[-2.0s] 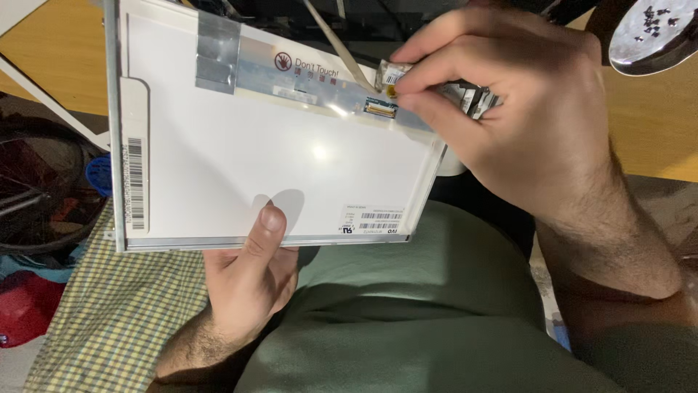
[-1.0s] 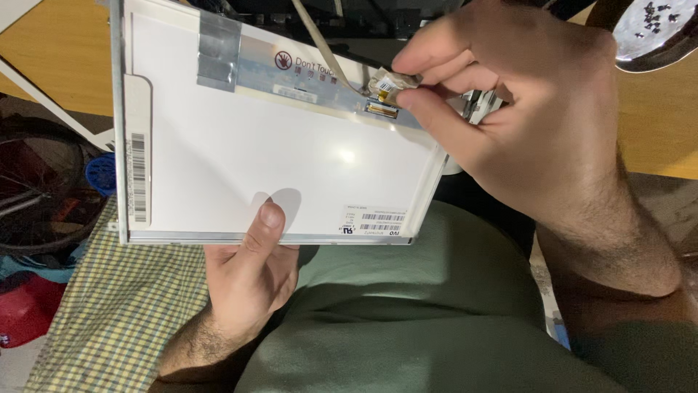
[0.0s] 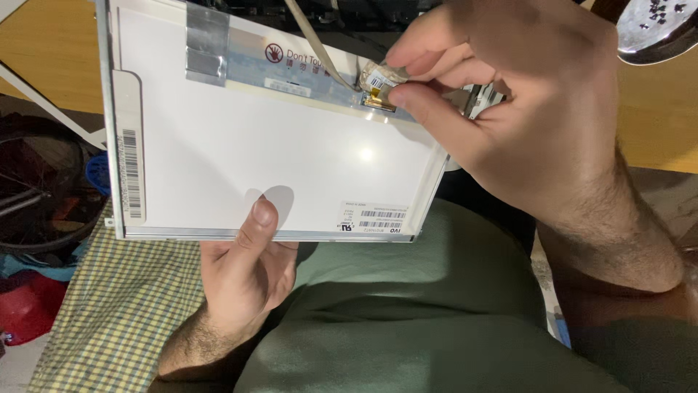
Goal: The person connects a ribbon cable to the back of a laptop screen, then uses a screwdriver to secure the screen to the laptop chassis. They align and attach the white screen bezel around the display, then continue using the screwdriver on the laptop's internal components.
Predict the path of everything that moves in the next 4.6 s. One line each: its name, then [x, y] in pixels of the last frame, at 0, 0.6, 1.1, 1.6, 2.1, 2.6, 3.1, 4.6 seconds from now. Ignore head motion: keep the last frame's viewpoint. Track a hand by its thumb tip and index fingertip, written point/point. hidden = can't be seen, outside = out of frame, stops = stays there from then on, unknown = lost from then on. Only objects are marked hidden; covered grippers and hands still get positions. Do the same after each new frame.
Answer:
left hand: [268, 212]/[249, 161] [265, 208]/[230, 155] [265, 202]/[226, 145] [264, 201]/[230, 146] [264, 197]/[230, 141] [268, 200]/[232, 144] [269, 201]/[241, 150] [284, 211]/[260, 170]
right hand: [391, 79]/[410, 79] [388, 63]/[398, 88] [394, 52]/[397, 86] [399, 49]/[396, 86] [396, 42]/[387, 80] [392, 48]/[386, 81] [392, 51]/[387, 76] [413, 57]/[386, 66]

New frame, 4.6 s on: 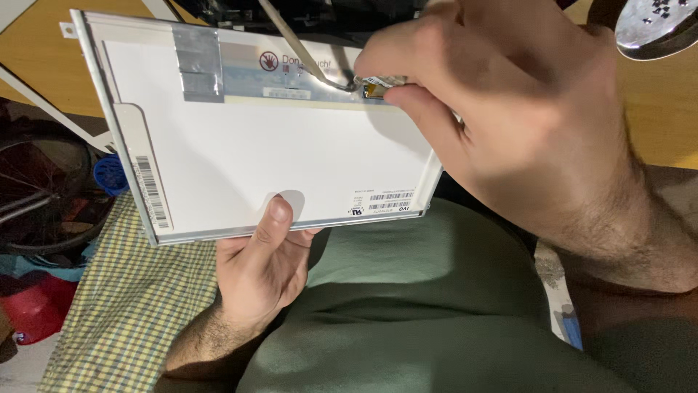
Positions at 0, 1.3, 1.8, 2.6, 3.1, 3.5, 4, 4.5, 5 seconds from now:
LCD screen panel: [275, 129] [281, 133] [270, 130] [287, 125] [289, 125] [295, 128] [289, 128] [291, 123] [290, 118]
display ribbon cable: [358, 84] [362, 77] [357, 70] [357, 72] [360, 71] [364, 72] [361, 69] [359, 67] [355, 62]
left hand: [284, 212]/[260, 173] [291, 213]/[314, 201] [282, 213]/[306, 189] [277, 199]/[276, 168] [283, 201]/[254, 153] [289, 202]/[273, 165] [286, 202]/[292, 185] [282, 196]/[265, 149] [279, 185]/[303, 207]
right hand: [409, 59]/[381, 68] [401, 75]/[383, 91] [377, 94]/[383, 82] [400, 62]/[405, 77] [401, 60]/[416, 72] [410, 73]/[423, 78] [410, 67]/[416, 74] [402, 65]/[418, 72] [401, 82]/[419, 103]

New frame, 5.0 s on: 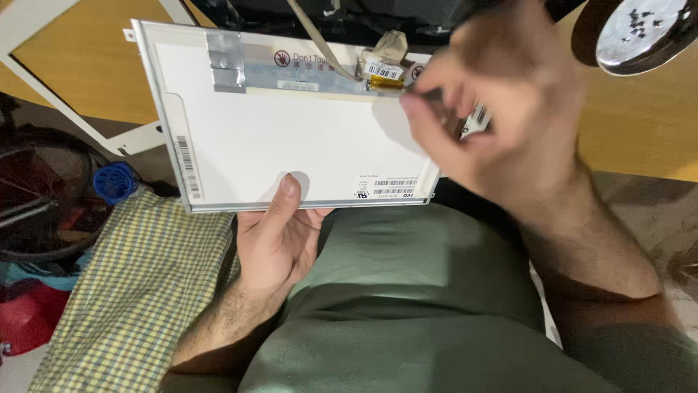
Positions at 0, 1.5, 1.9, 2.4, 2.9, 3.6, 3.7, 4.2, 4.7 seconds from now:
LCD screen panel: [303, 122] outside outside outside [377, 61] [372, 77] [370, 77] [370, 64] [371, 63]
small white laptop: [371, 20] [371, 20] [371, 20] [370, 25] [372, 106] [374, 113] stops
left hand: [291, 185]/[313, 206] [204, 5]/outside outside/[160, 15] outside [272, 96]/[279, 77] [285, 144]/[252, 86] [288, 147]/[250, 91] [291, 142]/[272, 131] [272, 135]/[261, 119]
right hand: [408, 90]/[424, 109] outside outside outside [467, 132]/[557, 28] [450, 161]/[504, 81] [453, 155]/[494, 94] [463, 138]/[488, 107] [478, 131]/[481, 124]

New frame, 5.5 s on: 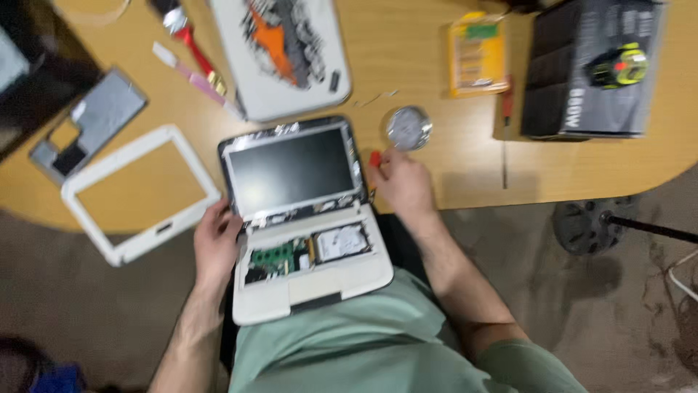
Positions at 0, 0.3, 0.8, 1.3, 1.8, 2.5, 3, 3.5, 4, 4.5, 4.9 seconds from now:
small white laptop: [304, 222] [303, 220] [308, 216] [305, 218] [315, 214] [317, 204] [306, 214] [303, 210] [309, 208] [328, 205] [328, 203]
short orange screwdriver: [376, 164] [391, 166] [481, 156] [480, 134] [441, 134] [102, 159] [39, 133] [35, 132] [57, 117] [190, 178] [194, 184]
left hand: [238, 222]/[227, 204] [238, 222]/[229, 205] [246, 218]/[240, 200] [243, 217]/[238, 200] [253, 217]/[245, 197] [255, 203]/[251, 180] [249, 215]/[248, 185] [247, 213]/[247, 185] [248, 208]/[252, 184] [275, 210]/[263, 188] [272, 206]/[262, 187]
right hand: [372, 173]/[385, 169] [370, 178]/[383, 172] [444, 156]/[454, 154] [439, 137]/[456, 137] [448, 122]/[461, 124] [185, 148]/[185, 134] [118, 116]/[120, 105] [106, 113]/[116, 103] [121, 101]/[132, 90] [258, 178]/[263, 170] [259, 195]/[258, 177]

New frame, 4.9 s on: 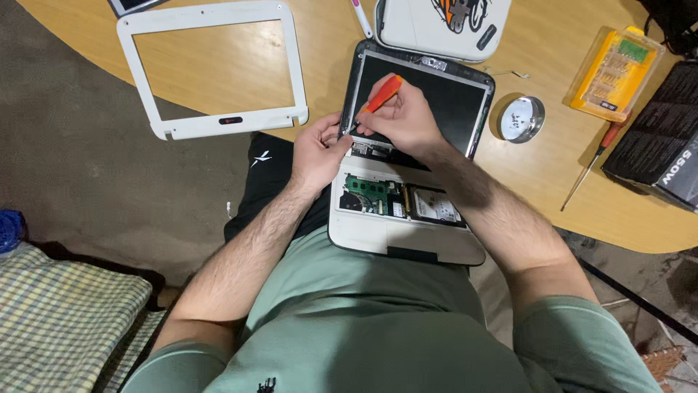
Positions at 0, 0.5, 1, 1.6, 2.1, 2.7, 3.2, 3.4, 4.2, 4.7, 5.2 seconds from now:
short orange screwdriver: [378, 99] [373, 100] [374, 98] [385, 90] [381, 96] [377, 104] [349, 134] stops
right hand: [359, 126]/[366, 105] [354, 124]/[367, 108] [354, 123]/[369, 107] [362, 114]/[378, 96] [362, 117]/[373, 103] [360, 123]/[368, 108] [357, 127]/[358, 135] [364, 129]/[368, 142] [345, 129]/[366, 138] [350, 129]/[371, 138] [351, 132]/[374, 138]

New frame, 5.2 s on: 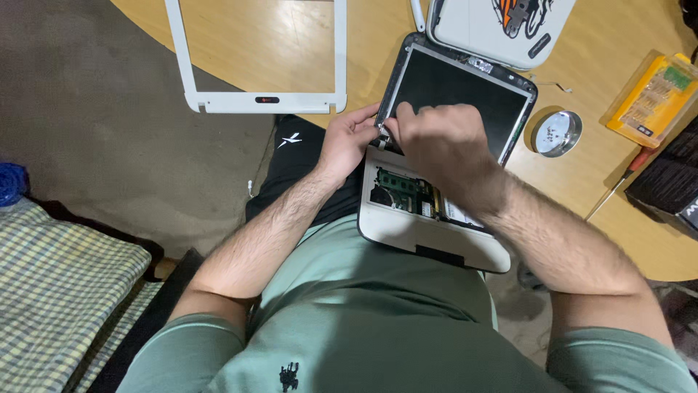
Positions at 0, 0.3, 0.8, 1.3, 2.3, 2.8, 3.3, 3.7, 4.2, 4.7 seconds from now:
short orange screwdriver: [389, 130] [388, 131] [392, 128] [389, 127] [386, 129] [397, 41] outside outside [583, 111] [573, 157]
left hand: [383, 135]/[386, 104] [382, 133]/[387, 104] [381, 134]/[384, 105] [381, 133]/[384, 102] [387, 128]/[386, 99] [381, 127]/[388, 107] [385, 124]/[389, 114] [383, 125]/[390, 114] [377, 127]/[384, 98] [492, 147]/[515, 112]
right hand: [396, 125]/[417, 134] [396, 124]/[413, 141] [408, 120]/[412, 133] [399, 117]/[405, 128] [396, 120]/[409, 136] [378, 58]/[382, 45] outside outside [554, 104]/[582, 107] [556, 145]/[572, 151]

